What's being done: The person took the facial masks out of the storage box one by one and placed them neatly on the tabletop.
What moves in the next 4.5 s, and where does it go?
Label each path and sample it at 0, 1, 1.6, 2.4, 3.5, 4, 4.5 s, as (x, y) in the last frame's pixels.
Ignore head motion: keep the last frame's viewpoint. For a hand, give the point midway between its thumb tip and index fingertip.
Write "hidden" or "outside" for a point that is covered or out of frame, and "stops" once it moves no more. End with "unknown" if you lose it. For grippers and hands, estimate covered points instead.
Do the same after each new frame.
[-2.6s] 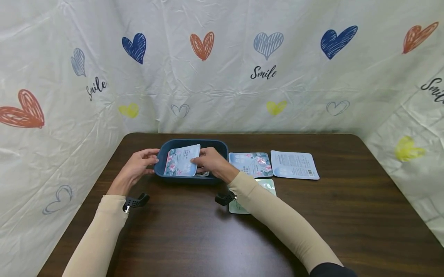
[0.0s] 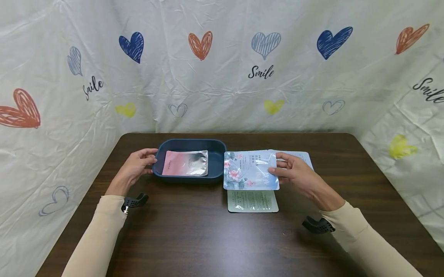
light blue floral facial mask packet: (250, 170) (297, 186) (301, 191) (307, 196) stops
right hand: (275, 165) (320, 180) (326, 187) (314, 177) (249, 151) (235, 148) (225, 148)

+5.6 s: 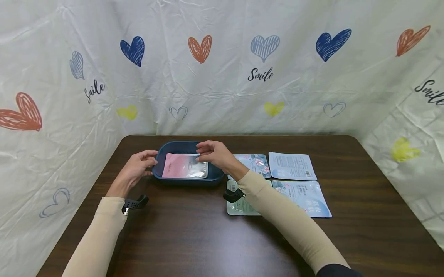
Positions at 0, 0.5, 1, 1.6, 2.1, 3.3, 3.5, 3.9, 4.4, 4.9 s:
pink and silver facial mask packet: (185, 165) (185, 166) (184, 165) (183, 163) (182, 165) (193, 157) (198, 159) (207, 163) (222, 174) (239, 186)
right hand: (202, 154) (198, 158) (203, 154) (205, 152) (197, 164) (219, 154) (225, 156) (234, 159) (251, 168) (269, 178)

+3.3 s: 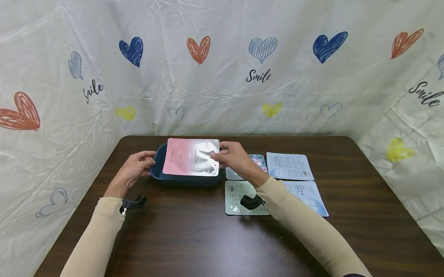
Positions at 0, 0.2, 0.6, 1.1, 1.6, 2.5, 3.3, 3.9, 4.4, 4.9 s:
pink and silver facial mask packet: (191, 157) (197, 159) (206, 163) (220, 174) (237, 186) (251, 219) (255, 241) stops
right hand: (218, 154) (223, 156) (232, 159) (249, 168) (267, 178) (277, 211) (281, 234) (283, 235) (288, 229) (279, 206)

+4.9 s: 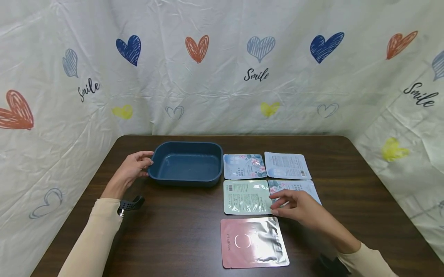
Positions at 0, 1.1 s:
right hand: (277, 205) (275, 184)

